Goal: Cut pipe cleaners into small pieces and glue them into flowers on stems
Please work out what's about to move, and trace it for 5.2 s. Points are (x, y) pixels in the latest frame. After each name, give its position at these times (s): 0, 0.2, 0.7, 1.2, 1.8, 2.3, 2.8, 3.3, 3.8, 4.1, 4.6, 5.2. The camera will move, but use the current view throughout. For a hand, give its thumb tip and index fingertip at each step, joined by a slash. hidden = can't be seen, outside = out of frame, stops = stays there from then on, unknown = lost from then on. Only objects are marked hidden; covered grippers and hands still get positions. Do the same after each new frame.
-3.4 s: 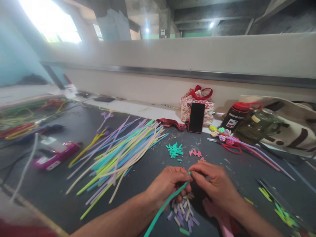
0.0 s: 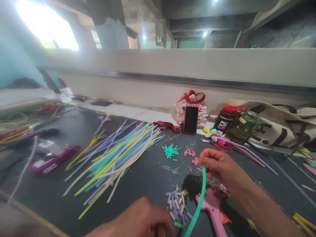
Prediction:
long teal pipe cleaner: (199, 207) (154, 230) (149, 218) (153, 221) (177, 212) (174, 210) (171, 210) (170, 208) (167, 211) (168, 209) (170, 207) (175, 205)
left hand: (170, 229)/(172, 232) (184, 189)/(183, 190) (189, 175)/(184, 180) (188, 178)/(182, 181) (186, 179)/(181, 180) (186, 181)/(180, 180) (184, 180)/(179, 180) (185, 177)/(180, 177) (184, 180)/(181, 181) (185, 175)/(181, 178) (185, 179)/(181, 180) (192, 181)/(185, 186)
right hand: (200, 161)/(202, 166) (186, 175)/(189, 180) (190, 165)/(184, 167) (186, 170)/(183, 173) (188, 174)/(182, 174) (187, 177)/(178, 175) (187, 178)/(180, 177) (188, 168)/(182, 168) (185, 172)/(184, 178) (185, 169)/(184, 175) (182, 167)/(182, 174) (189, 159)/(191, 169)

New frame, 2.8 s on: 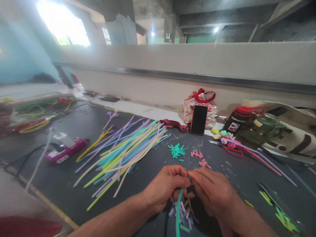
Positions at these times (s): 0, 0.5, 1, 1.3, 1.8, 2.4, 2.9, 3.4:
long teal pipe cleaner: (178, 213) (177, 212) (173, 214) (175, 212) (177, 209) (182, 208) (189, 204) (174, 206)
left hand: (192, 183)/(186, 182) (193, 180)/(187, 180) (193, 183)/(189, 184) (194, 178)/(189, 180) (194, 181)/(188, 182) (201, 185)/(193, 189) (204, 208)/(198, 209) (192, 175)/(192, 182)
right hand: (195, 181)/(188, 179) (197, 170)/(190, 170) (193, 175)/(192, 180) (193, 171)/(191, 177) (191, 169)/(190, 176) (198, 161)/(200, 172) (206, 158)/(207, 165) (199, 160)/(192, 165)

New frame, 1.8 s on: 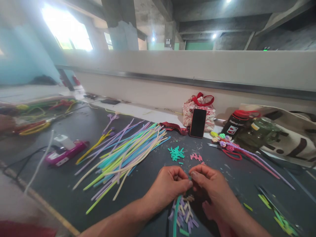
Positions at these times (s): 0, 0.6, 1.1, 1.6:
long teal pipe cleaner: (176, 212) (182, 211) (188, 207) (173, 209)
left hand: (193, 184)/(188, 185) (200, 188)/(193, 192) (203, 211)/(197, 212) (191, 178)/(191, 184)
right hand: (190, 171)/(189, 178) (197, 164)/(199, 174) (204, 160)/(206, 168) (198, 163)/(191, 168)

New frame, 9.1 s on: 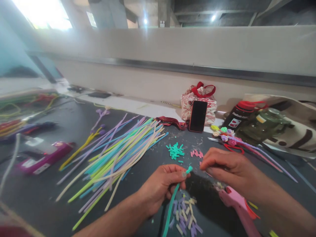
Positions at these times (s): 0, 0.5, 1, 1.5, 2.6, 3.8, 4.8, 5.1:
long teal pipe cleaner: (170, 206) (165, 211) (164, 213) (164, 213) (169, 203) (158, 216) stops
small pink pipe cleaner piece: (203, 170) (198, 181) (196, 181) (195, 181) (188, 168) (191, 179) stops
left hand: (187, 175)/(185, 183) (190, 180)/(189, 186) (192, 184)/(191, 188) (192, 184)/(191, 187) (185, 174)/(186, 180) (186, 186)/(183, 193) stops
right hand: (208, 170)/(202, 175) (203, 179)/(196, 178) (201, 178)/(194, 175) (200, 178)/(193, 173) (204, 165)/(198, 166) (193, 184)/(188, 184) (193, 184)/(191, 187) (193, 183)/(192, 186)

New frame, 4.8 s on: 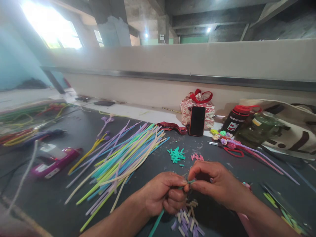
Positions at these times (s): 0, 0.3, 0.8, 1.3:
long teal pipe cleaner: (161, 214) (161, 214) (158, 211) (162, 203)
small pink pipe cleaner piece: (192, 181) (192, 181) (190, 176) (186, 165)
left hand: (186, 185)/(184, 193) (186, 185)/(184, 193) (190, 182)/(185, 184) (187, 177)/(181, 180)
right hand: (193, 184)/(191, 186) (193, 183)/(192, 186) (195, 182)/(187, 175) (203, 163)/(201, 164)

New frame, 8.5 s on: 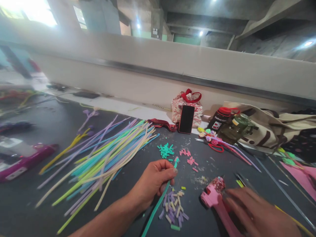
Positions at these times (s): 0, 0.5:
long teal pipe cleaner: (159, 203) (163, 195)
right hand: (230, 204)/(224, 198) (196, 158)/(193, 160)

